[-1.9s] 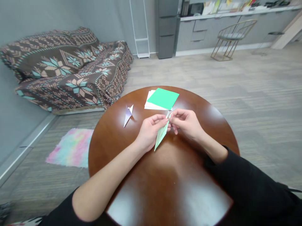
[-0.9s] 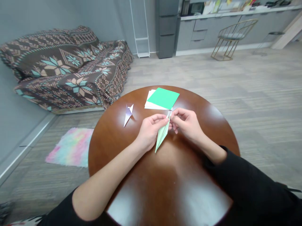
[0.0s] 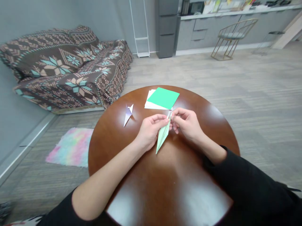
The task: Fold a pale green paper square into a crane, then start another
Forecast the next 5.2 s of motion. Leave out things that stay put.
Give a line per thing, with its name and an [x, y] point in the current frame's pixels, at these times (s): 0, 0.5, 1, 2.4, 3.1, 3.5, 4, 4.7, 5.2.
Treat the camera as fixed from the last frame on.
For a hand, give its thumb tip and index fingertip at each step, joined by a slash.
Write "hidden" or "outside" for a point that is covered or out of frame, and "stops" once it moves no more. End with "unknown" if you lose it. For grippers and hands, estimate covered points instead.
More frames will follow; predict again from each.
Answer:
left hand: [172, 120]/[168, 119] [171, 118]/[166, 119] [172, 119]/[166, 118] [167, 117]/[167, 117] [173, 120]/[168, 121] [171, 119]/[167, 118] [171, 120]/[166, 122] [173, 122]/[170, 124] [170, 118]/[167, 120]
right hand: [170, 119]/[172, 119] [167, 116]/[170, 119] [168, 116]/[170, 119] [171, 111]/[172, 112] [172, 117]/[174, 120] [168, 115]/[171, 119] [167, 116]/[170, 120] [167, 120]/[171, 120] [168, 115]/[172, 113]

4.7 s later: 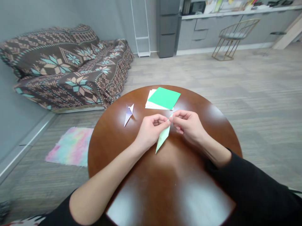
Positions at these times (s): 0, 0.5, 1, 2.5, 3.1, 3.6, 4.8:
left hand: [175, 123]/[171, 125] [172, 119]/[168, 121] [170, 119]/[168, 121] [171, 121]/[165, 119] [175, 127]/[168, 124] [173, 123]/[167, 122] [167, 117]/[165, 118]
right hand: [169, 120]/[172, 121] [169, 115]/[173, 114] [171, 117]/[171, 119] [167, 120]/[169, 121] [173, 113]/[178, 118] [169, 118]/[169, 120] [163, 122]/[166, 124]

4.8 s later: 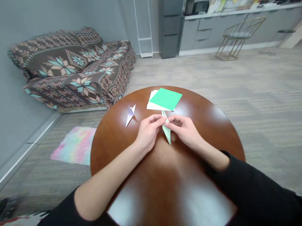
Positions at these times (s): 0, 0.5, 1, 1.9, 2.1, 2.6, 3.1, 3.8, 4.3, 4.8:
pale green origami crane: [167, 128] [169, 125] [168, 124] [167, 123] [166, 124] [165, 122] [164, 118] [164, 124] [164, 126] [168, 124]
left hand: [168, 118]/[166, 119] [168, 120]/[166, 125] [165, 116]/[164, 121] [166, 116]/[163, 123] [164, 116]/[162, 123] [163, 116]/[153, 109] [167, 118]/[164, 117] [163, 117]/[164, 114] [163, 126]/[169, 121] [171, 125]/[169, 119]
right hand: [164, 123]/[166, 125] [168, 123]/[168, 127] [169, 124]/[168, 127] [165, 123]/[169, 127] [165, 122]/[171, 124] [164, 126]/[171, 121] [166, 121]/[170, 124] [165, 122]/[167, 128] [169, 123]/[166, 126] [172, 121]/[169, 123]

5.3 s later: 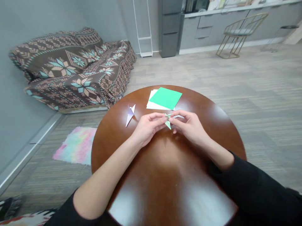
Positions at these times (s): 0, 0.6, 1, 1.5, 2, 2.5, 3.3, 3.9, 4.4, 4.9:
pale green origami crane: [168, 121] [168, 119] [167, 121] [168, 121] [168, 120] [168, 118] [168, 119] [169, 120] [169, 121] [170, 115]
right hand: [168, 119]/[169, 120] [169, 118]/[171, 119] [168, 117]/[171, 120] [168, 118]/[172, 121] [167, 118]/[176, 120] [169, 117]/[174, 117] [168, 119]/[173, 120] [169, 116]/[173, 120] [170, 116]/[178, 112] [172, 115]/[173, 112]

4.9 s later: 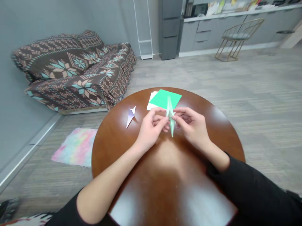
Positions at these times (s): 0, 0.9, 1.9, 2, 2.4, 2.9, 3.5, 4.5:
pale green origami crane: [171, 117] [168, 119] [170, 118] [168, 119] [169, 119] [169, 124] [169, 119] [170, 117]
left hand: [172, 118]/[166, 114] [167, 117]/[164, 114] [166, 113]/[164, 117] [167, 114]/[163, 112] [168, 120]/[167, 116] [169, 122]/[164, 119] [170, 121]/[170, 118] [168, 118]/[169, 119]
right hand: [173, 117]/[174, 114] [169, 121]/[172, 118] [173, 120]/[172, 123] [174, 121]/[170, 124] [173, 116]/[171, 120] [169, 123]/[169, 121] [170, 120]/[171, 117] [171, 119]/[174, 120]

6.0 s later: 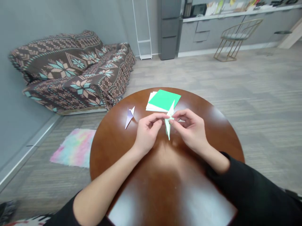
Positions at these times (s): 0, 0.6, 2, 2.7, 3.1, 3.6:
pale green origami crane: [169, 120] [168, 121] [163, 117] [165, 124] [167, 128] [167, 129]
left hand: [165, 120]/[169, 119] [170, 121]/[167, 118] [165, 117]/[163, 115] [169, 124]/[163, 119] [170, 125]/[168, 123] [171, 126]/[166, 127]
right hand: [170, 121]/[174, 120] [171, 121]/[170, 122] [168, 122]/[170, 124] [169, 119]/[168, 119] [168, 120]/[171, 123] [174, 113]/[175, 116]

